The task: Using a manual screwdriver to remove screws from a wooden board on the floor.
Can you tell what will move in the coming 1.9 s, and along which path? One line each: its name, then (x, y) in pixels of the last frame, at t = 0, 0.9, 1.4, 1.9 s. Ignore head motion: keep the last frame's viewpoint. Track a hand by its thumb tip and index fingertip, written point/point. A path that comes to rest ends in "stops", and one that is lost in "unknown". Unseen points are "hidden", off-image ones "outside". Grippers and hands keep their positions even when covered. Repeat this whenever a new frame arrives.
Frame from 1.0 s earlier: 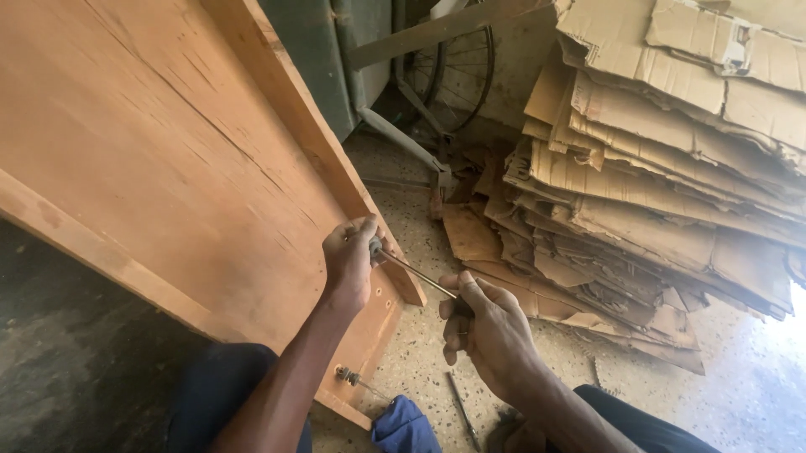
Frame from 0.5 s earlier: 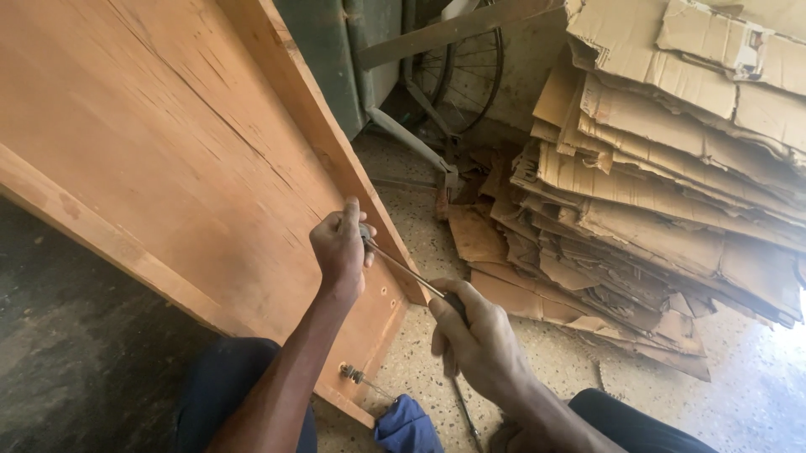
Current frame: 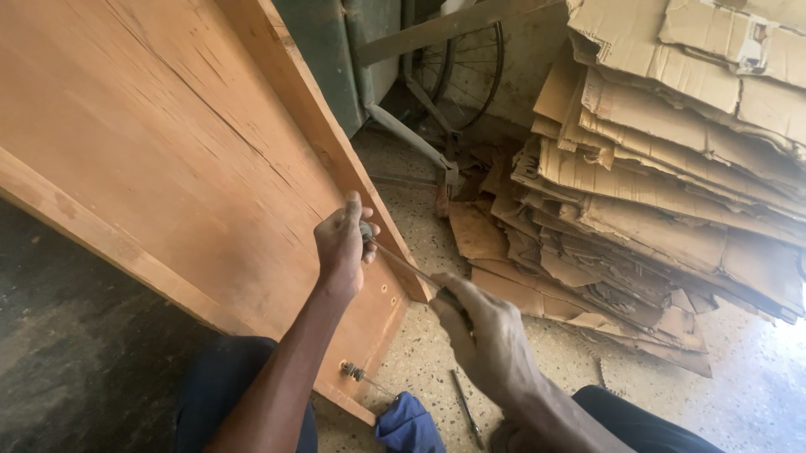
black-handled screwdriver: (431, 282) (446, 274) (443, 275) (439, 279)
small dark metal fitting: (365, 234) (364, 217) stops
left hand: (355, 193)/(372, 215) (381, 202)/(373, 189) (374, 195)/(362, 186) (373, 201)/(363, 191)
right hand: (443, 302)/(434, 287) (467, 280)/(451, 311) (457, 298)/(456, 272) (446, 303)/(445, 280)

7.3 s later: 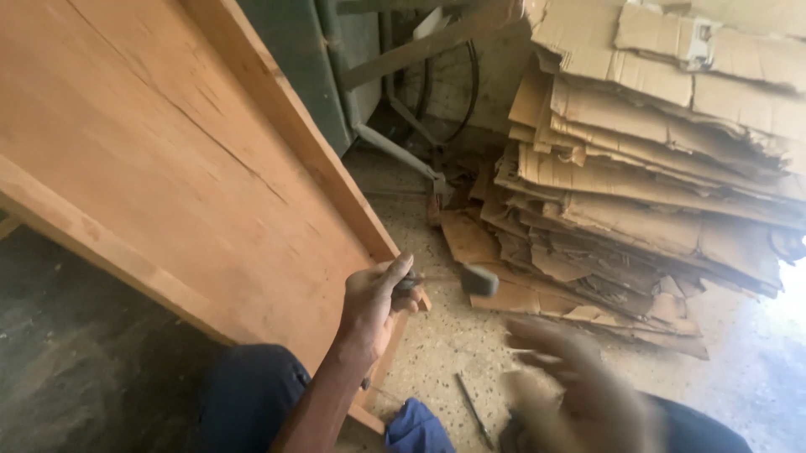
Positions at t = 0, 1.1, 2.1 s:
black-handled screwdriver: (456, 279) (453, 289) (445, 327)
small dark metal fitting: (403, 284) (355, 264) (362, 259)
left hand: (411, 257)/(418, 275) (370, 242)/(368, 244) (377, 245)/(355, 232)
right hand: (496, 377)/(496, 317) (477, 305)/(478, 284) (461, 316)/(427, 326)

